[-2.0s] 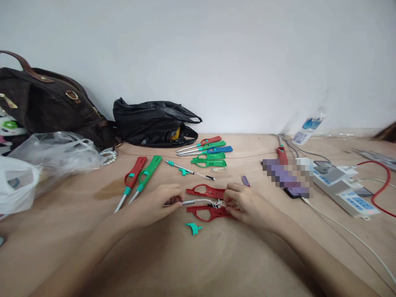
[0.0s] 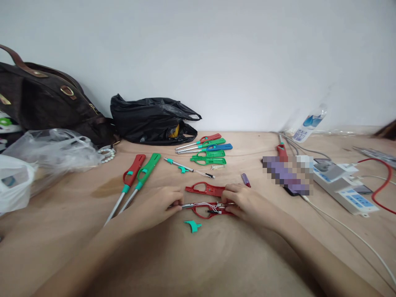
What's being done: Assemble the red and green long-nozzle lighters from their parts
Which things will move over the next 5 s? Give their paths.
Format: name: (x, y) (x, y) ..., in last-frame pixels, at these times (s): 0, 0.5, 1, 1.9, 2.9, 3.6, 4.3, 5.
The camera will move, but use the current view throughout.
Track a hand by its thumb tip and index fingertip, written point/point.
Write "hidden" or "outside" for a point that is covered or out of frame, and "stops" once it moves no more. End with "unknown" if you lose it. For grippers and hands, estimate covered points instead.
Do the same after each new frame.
metal lighter nozzle with teal collar and wired mechanism: (187, 206) (188, 205) (192, 205) (195, 206) (156, 207) stops
teal plastic trigger: (194, 225) (194, 225) (194, 225) (194, 225) (202, 212) (204, 209) stops
right hand: (227, 206)/(224, 207) (227, 205)/(224, 207) (228, 205)/(224, 207) (222, 210)/(219, 211) (221, 209)/(221, 212) stops

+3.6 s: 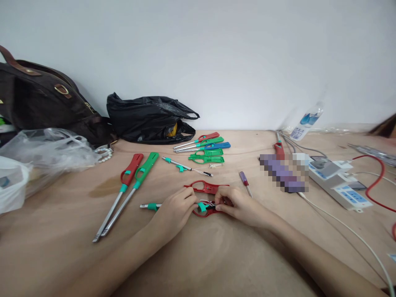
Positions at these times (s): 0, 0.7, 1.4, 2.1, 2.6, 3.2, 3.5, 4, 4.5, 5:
metal lighter nozzle with teal collar and wired mechanism: (155, 206) (156, 205) (155, 207) (158, 199) (153, 215) stops
left hand: (195, 202)/(197, 210) (197, 202)/(198, 211) (197, 203)/(197, 209) (197, 199)/(198, 206) (198, 204)/(198, 211) (198, 202)/(198, 210) (198, 202)/(198, 210) (197, 203)/(198, 211) (202, 207)/(200, 209) (204, 211)/(202, 209)
right hand: (218, 206)/(217, 208) (218, 207)/(217, 209) (216, 206)/(217, 207) (219, 206)/(217, 208) (220, 208)/(218, 210) (220, 208)/(217, 212) (223, 209)/(219, 216) (222, 210)/(218, 215) (218, 208)/(216, 210) (217, 206)/(214, 209)

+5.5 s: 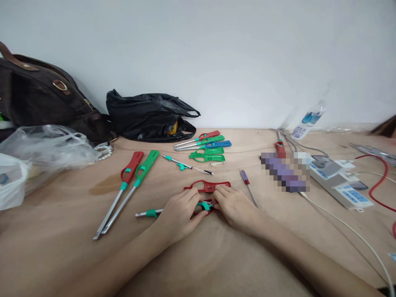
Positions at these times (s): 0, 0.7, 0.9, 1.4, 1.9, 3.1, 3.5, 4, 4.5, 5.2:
teal plastic trigger: (205, 205) (204, 205) (204, 206) (203, 205) (203, 205) (202, 204) (200, 200) (200, 197) (200, 199) (201, 201)
left hand: (204, 211)/(203, 207) (203, 209)/(202, 208) (203, 209)/(202, 208) (203, 208)/(203, 207) (202, 207)/(201, 208) (199, 207)/(200, 207) (198, 201)/(197, 201) (199, 199)/(197, 200) (197, 201)/(197, 201) (198, 204)/(199, 203)

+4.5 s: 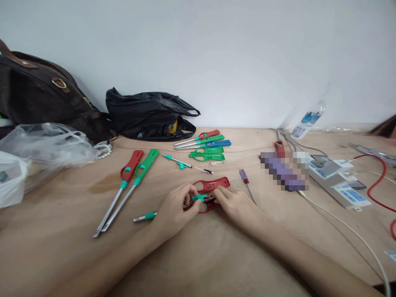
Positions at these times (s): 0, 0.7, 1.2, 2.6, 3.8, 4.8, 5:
metal lighter nozzle with teal collar and wired mechanism: (152, 215) (151, 216) (152, 216) (151, 218) (150, 217) (152, 207) (153, 206)

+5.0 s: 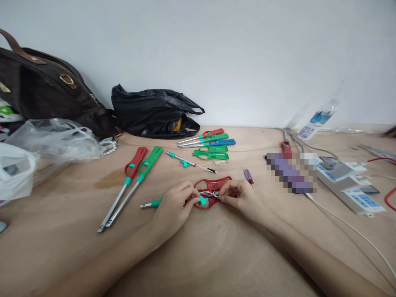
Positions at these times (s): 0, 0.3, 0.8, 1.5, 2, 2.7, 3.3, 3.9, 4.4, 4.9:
metal lighter nozzle with teal collar and wired mechanism: (156, 203) (149, 205) (153, 206) (153, 208) (155, 209) (153, 212) (153, 212) (153, 212) (152, 212) (191, 198)
left hand: (196, 196)/(198, 202) (194, 194)/(195, 198) (198, 194)/(197, 200) (201, 196)/(200, 202) (200, 195)/(202, 198) (206, 197)/(204, 199) (207, 199)/(204, 200) (203, 199)/(202, 200) (202, 201)/(202, 201) (197, 201)/(199, 196)

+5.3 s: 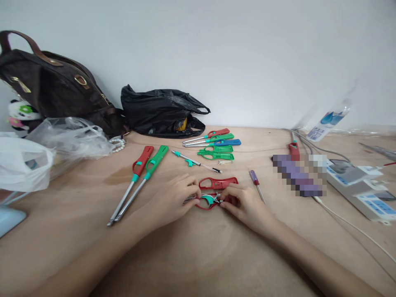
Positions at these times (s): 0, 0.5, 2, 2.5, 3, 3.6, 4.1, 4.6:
metal lighter nozzle with teal collar and wired mechanism: (192, 198) (201, 194) (158, 206) (159, 207) (158, 206) (152, 208) stops
left hand: (199, 200)/(198, 204) (198, 195)/(197, 200) (206, 199)/(199, 201) (205, 209)/(198, 207) (205, 198)/(198, 205) (208, 196)/(208, 199) (206, 195)/(209, 198) (208, 198)/(206, 203)
right hand: (224, 202)/(222, 204) (223, 199)/(221, 203) (231, 198)/(224, 199) (233, 206)/(223, 205) (233, 206)/(224, 205) (228, 200)/(223, 201) (229, 200)/(224, 203) (226, 207)/(217, 210)

